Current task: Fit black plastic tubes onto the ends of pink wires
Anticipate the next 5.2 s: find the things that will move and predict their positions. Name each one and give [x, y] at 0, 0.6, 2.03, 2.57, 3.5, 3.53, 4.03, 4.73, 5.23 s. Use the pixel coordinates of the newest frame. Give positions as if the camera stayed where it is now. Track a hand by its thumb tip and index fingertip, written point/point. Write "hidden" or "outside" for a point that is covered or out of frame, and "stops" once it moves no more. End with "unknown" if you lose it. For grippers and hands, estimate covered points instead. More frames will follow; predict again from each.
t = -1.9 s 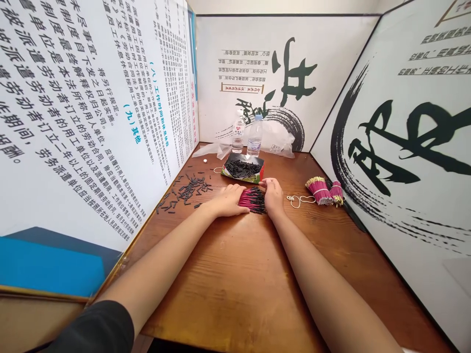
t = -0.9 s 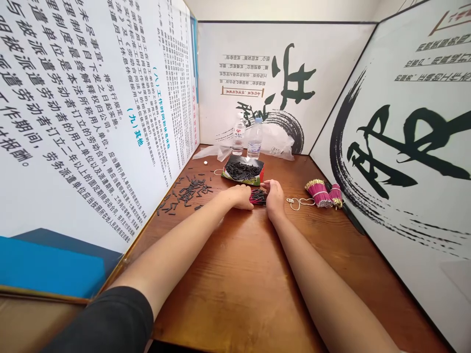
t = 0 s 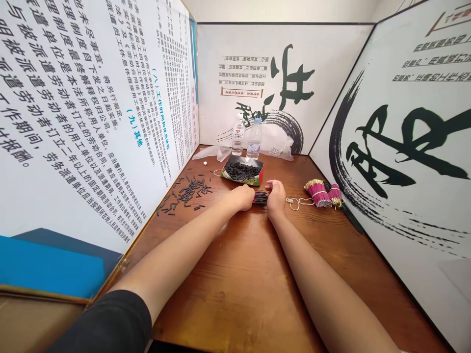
bundle of pink wires with black tube ends: [258, 198] [258, 199] [260, 201] [257, 193] [262, 200] [262, 200] [262, 200] [240, 183] [229, 181]
left hand: [249, 203]/[249, 199] [251, 205]/[250, 202] [254, 210]/[253, 206] [259, 202]/[258, 199] [257, 204]/[255, 203] [256, 204]/[255, 203] [257, 207]/[254, 204] [249, 194]/[242, 192] [243, 185]/[231, 189]
right hand: [275, 181]/[267, 183] [281, 182]/[273, 183] [290, 180]/[277, 182] [285, 180]/[275, 183] [284, 181]/[275, 183] [285, 181]/[275, 183] [287, 180]/[277, 183] [285, 181]/[276, 183] [274, 182]/[268, 184]

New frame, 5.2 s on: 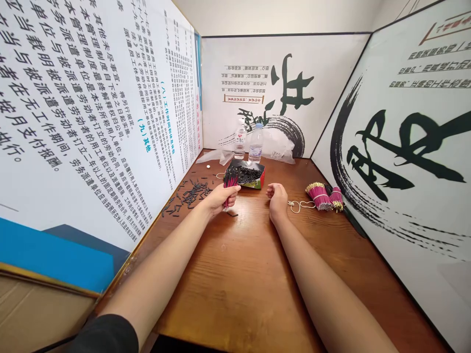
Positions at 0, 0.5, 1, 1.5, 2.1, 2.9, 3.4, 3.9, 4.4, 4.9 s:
bundle of pink wires with black tube ends: [230, 184] [227, 191] [229, 192] [230, 186] [242, 194] [243, 195] [244, 194] [227, 190] [229, 193] [233, 192]
left hand: [244, 188]/[233, 192] [238, 188]/[230, 195] [241, 194]/[234, 196] [242, 192]/[236, 192] [239, 195]/[243, 192] [241, 198]/[245, 193] [245, 199]/[245, 195] [235, 182]/[232, 190] [235, 184]/[234, 190] [242, 190]/[236, 197]

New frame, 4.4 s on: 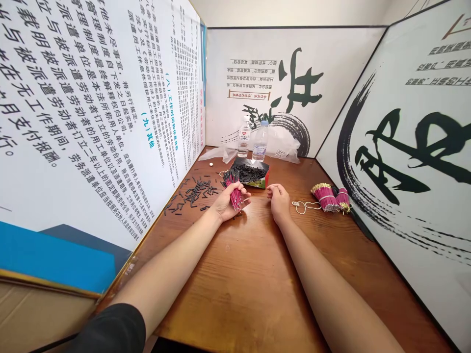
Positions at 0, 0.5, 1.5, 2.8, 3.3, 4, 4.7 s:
bundle of pink wires with black tube ends: [234, 192] [238, 192] [240, 191] [246, 204] [249, 206] stops
left hand: [241, 183]/[239, 189] [248, 190]/[241, 197] [241, 204]/[239, 202] [244, 208]/[244, 208] [248, 207]/[247, 208] stops
right hand: [272, 187]/[269, 190] [271, 187]/[268, 192] [271, 188]/[267, 192] [263, 189]/[259, 196] [264, 208]/[258, 202] [262, 209]/[258, 206] [266, 208]/[264, 207]

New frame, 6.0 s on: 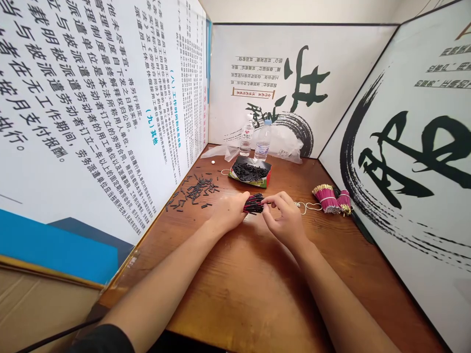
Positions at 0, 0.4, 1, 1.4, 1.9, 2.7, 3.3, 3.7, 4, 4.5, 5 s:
bundle of pink wires with black tube ends: [252, 204] [252, 204] [251, 202] [252, 201] [251, 202] [245, 205] [245, 211] stops
left hand: [250, 206]/[248, 204] [250, 206]/[247, 204] [251, 206]/[248, 204] [263, 212]/[261, 202] [266, 213]/[264, 205] [241, 217]/[244, 218] [241, 217]/[238, 214] [240, 216]/[237, 214] [241, 217]/[238, 215] stops
right hand: [267, 206]/[263, 205] [271, 205]/[268, 199] [268, 207]/[262, 202] [267, 207]/[262, 205] [266, 209]/[260, 206] [287, 198]/[282, 197] [262, 213]/[256, 208] [263, 211]/[258, 210] [262, 208]/[257, 208] [257, 214]/[253, 210] [257, 214]/[254, 212]

